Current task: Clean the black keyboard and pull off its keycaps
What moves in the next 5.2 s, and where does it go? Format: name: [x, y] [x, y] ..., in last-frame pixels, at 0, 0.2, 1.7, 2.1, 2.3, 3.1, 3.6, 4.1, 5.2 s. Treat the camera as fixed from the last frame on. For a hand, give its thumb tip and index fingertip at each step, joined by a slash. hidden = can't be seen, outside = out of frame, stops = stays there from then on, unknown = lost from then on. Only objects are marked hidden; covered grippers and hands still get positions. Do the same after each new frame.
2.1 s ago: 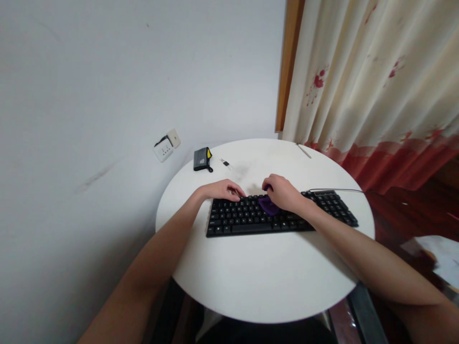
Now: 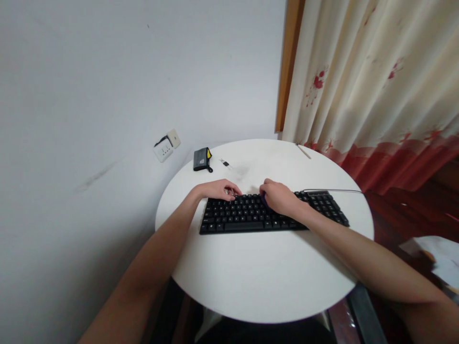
purple cleaning cloth: [250, 219] [248, 221] [272, 200] [251, 227] [257, 237] [257, 244] [268, 202] [257, 238] [274, 197]
right hand: [268, 193]/[263, 198] [253, 218]/[245, 226] [276, 188]/[270, 191] [253, 226]/[246, 236] [254, 223]/[247, 232] [255, 228]/[248, 238] [274, 191]/[268, 194] [254, 220]/[247, 227] [277, 182]/[270, 184]

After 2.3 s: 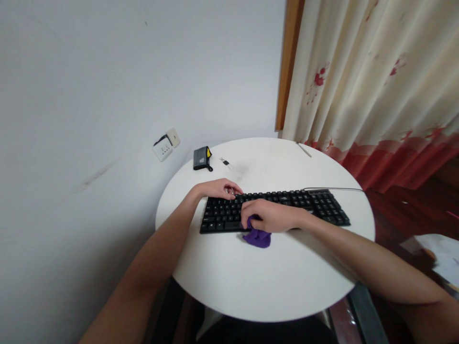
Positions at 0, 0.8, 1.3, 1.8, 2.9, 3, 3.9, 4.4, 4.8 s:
purple cleaning cloth: [257, 236] [257, 243] [268, 201] [257, 236] [274, 196] [273, 195] [269, 195] [249, 220] [259, 188]
right hand: [255, 221]/[247, 231] [255, 227]/[248, 237] [274, 190]/[268, 193] [255, 218]/[247, 225] [277, 181]/[270, 183] [277, 183]/[270, 185] [273, 184]/[267, 187] [253, 216]/[243, 223] [262, 185]/[254, 186]

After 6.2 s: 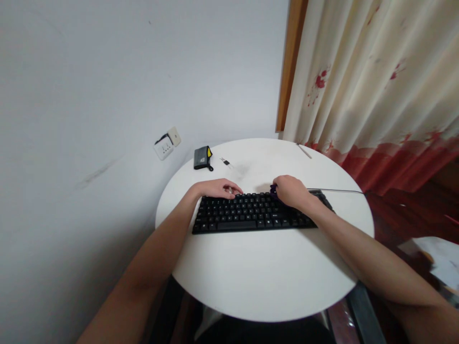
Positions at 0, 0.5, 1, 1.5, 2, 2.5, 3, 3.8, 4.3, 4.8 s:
purple cleaning cloth: [274, 190] [247, 224] [273, 192] [250, 230] [270, 201] [275, 198] [281, 217] [297, 223] [269, 219] [264, 221]
black keyboard: [266, 211] [265, 211] [259, 207] stops
right hand: [280, 187]/[276, 188] [252, 221]/[244, 227] [276, 182]/[267, 183] [250, 219]/[238, 228] [272, 195]/[263, 198] [277, 185]/[266, 187] [279, 208]/[270, 217] [291, 209]/[283, 218] [267, 212]/[257, 221] [265, 215]/[255, 225]

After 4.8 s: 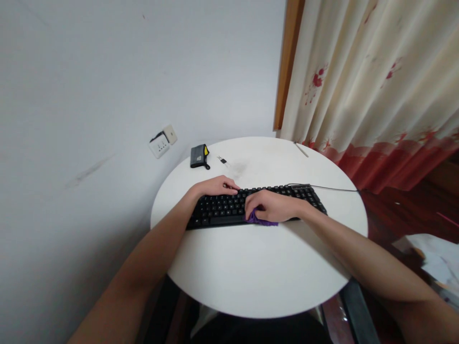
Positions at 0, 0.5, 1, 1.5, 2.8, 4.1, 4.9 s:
purple cleaning cloth: [260, 219] [273, 212] [256, 224] [282, 192] [281, 195] [290, 198] [287, 190]
right hand: [260, 213]/[250, 224] [266, 201]/[257, 208] [261, 222]/[256, 233] [284, 184]/[274, 186] [285, 189]/[276, 193] [291, 189]/[283, 193] [290, 182]/[284, 183]

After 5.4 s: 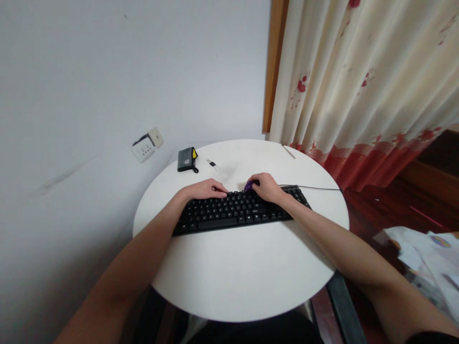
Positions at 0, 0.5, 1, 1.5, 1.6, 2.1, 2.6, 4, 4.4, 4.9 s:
purple cleaning cloth: [250, 186] [269, 187] [267, 200] [267, 200] [266, 202] [273, 204] [272, 205] [272, 203] [267, 204] [265, 203]
right hand: [255, 185]/[247, 186] [267, 178]/[257, 178] [258, 191]/[251, 191] [257, 190]/[251, 192] [258, 191]/[250, 193] [267, 190]/[259, 192] [262, 191]/[254, 194] [265, 190]/[257, 192] [253, 192]/[248, 192] [249, 191]/[246, 190]

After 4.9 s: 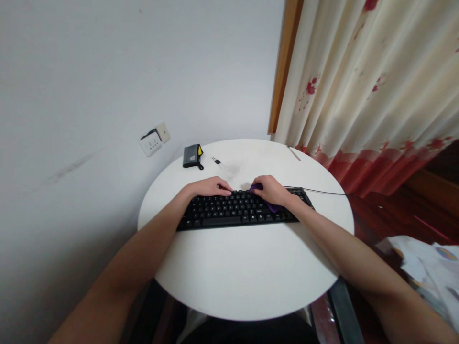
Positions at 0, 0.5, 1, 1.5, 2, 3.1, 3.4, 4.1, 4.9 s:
purple cleaning cloth: [270, 203] [278, 205] [301, 202] [333, 197] [296, 190] [302, 200] [297, 184] [325, 198] [292, 185]
right hand: [254, 190]/[251, 189] [262, 191]/[256, 193] [284, 191]/[278, 192] [313, 183]/[310, 186] [301, 192]/[294, 192] [307, 186]/[302, 183] [300, 186]/[291, 182] [325, 188]/[318, 184] [291, 186]/[287, 189]

